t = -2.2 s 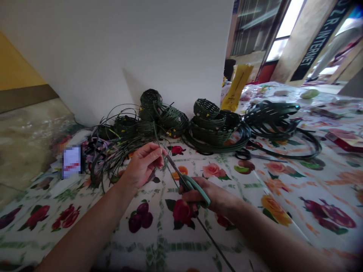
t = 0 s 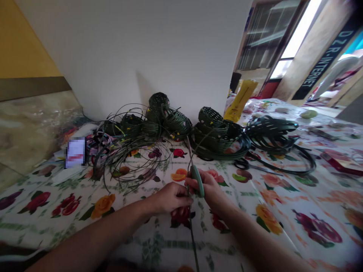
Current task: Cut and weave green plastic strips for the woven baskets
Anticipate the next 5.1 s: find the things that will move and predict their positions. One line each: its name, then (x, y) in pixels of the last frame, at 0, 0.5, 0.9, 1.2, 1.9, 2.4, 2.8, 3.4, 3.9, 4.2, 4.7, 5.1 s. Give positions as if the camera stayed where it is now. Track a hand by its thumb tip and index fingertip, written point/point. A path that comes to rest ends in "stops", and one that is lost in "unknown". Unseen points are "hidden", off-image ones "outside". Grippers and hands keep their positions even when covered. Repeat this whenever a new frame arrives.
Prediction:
green-handled scissors: (193, 169) (196, 166) (195, 167) (195, 166) (194, 167) (194, 170) (193, 171) (197, 167) (220, 150) (262, 141) (266, 158) (271, 158)
thin green plastic strip: (189, 199) (155, 149) (146, 138) hidden hidden hidden hidden hidden hidden hidden hidden hidden
left hand: (196, 201)/(187, 205) (162, 150)/(158, 156) (146, 134)/(146, 136) (151, 136)/(149, 138) (144, 157)/(145, 158) (139, 154)/(138, 156) (138, 154)/(138, 155) (176, 174)/(175, 178) (172, 172)/(171, 175) (171, 171)/(170, 175) stops
right hand: (186, 179)/(189, 179) (188, 173)/(190, 176) (187, 174)/(190, 177) (187, 173)/(189, 177) (185, 176)/(188, 178) (185, 179)/(190, 180) (183, 181)/(190, 181) (189, 175)/(196, 178) (211, 162)/(218, 164) (253, 154)/(259, 154) (269, 165)/(273, 161) (271, 164)/(274, 160)

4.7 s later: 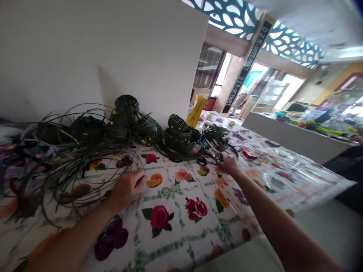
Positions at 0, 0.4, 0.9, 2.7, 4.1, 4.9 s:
green-handled scissors: (216, 155) (218, 155) (220, 155) (201, 154) (187, 153) (212, 143)
left hand: (146, 178)/(145, 183) (145, 178)/(144, 183) (146, 177)/(144, 182) (172, 152)/(171, 154) (169, 148)/(166, 145) (174, 166)/(175, 165)
right hand: (218, 160)/(219, 157) (219, 159)/(220, 156) (219, 159)/(221, 156) (203, 164)/(204, 163) (189, 161)/(189, 157) (210, 152)/(212, 150)

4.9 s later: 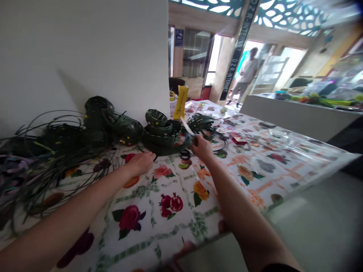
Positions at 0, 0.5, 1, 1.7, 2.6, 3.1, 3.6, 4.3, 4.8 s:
green-handled scissors: (192, 134) (202, 142) (204, 138) (207, 132) (229, 125) (212, 133) (207, 134) (200, 135) (202, 137)
long wide green plastic strip: hidden hidden hidden hidden (206, 132) (217, 62) (214, 72) (82, 95) (28, 83)
left hand: (151, 163)/(153, 162) (90, 152)/(89, 147) (123, 169)/(125, 167) (193, 161)/(193, 160) (200, 138)/(201, 138) (201, 113)/(203, 114) (183, 119)/(184, 120) (60, 171)/(69, 171) (79, 162)/(83, 164)
right hand: (190, 143)/(193, 142) (202, 151)/(207, 149) unknown

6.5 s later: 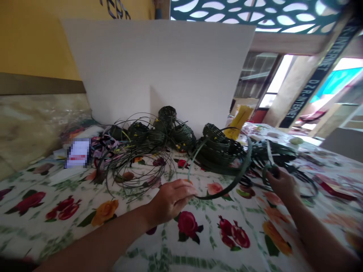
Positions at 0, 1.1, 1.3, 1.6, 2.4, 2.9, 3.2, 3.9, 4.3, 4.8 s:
green-handled scissors: (271, 165) (263, 164) (261, 164) (243, 161) (239, 158) (230, 161) (231, 159) (239, 162) (244, 157) (235, 163)
long wide green plastic strip: (245, 166) (217, 140) (202, 133) (190, 119) (191, 118) (194, 122) (194, 123) (194, 132) (199, 122) (197, 130)
left hand: (192, 198)/(202, 196) (186, 183)/(190, 181) (184, 179)/(187, 180) (181, 176)/(184, 176) (168, 162)/(172, 167) (166, 159)/(170, 166) (166, 160)/(167, 160) (172, 165)/(170, 165) (175, 166)/(174, 167) (178, 169)/(176, 172)

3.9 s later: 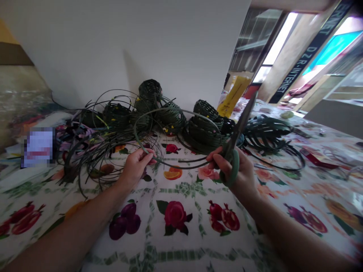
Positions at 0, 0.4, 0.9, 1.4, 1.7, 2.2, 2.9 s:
green-handled scissors: (234, 144) (239, 136) (228, 144) (209, 146) (203, 146) (203, 149) (203, 157)
long wide green plastic strip: (179, 110) (185, 95) (183, 107) (181, 108) (182, 111) (357, 118) (354, 161)
left hand: (155, 153)/(153, 153) (158, 155)/(158, 155) (161, 157)/(160, 160) (168, 164)/(168, 168) (192, 189)/(190, 196) (191, 187)/(189, 189) (199, 184)/(195, 187)
right hand: (214, 154)/(215, 156) (223, 143)/(222, 146) (215, 146)/(216, 149) (199, 156)/(208, 157) (199, 153)/(201, 155) (194, 155)/(194, 155) (195, 172)/(198, 170)

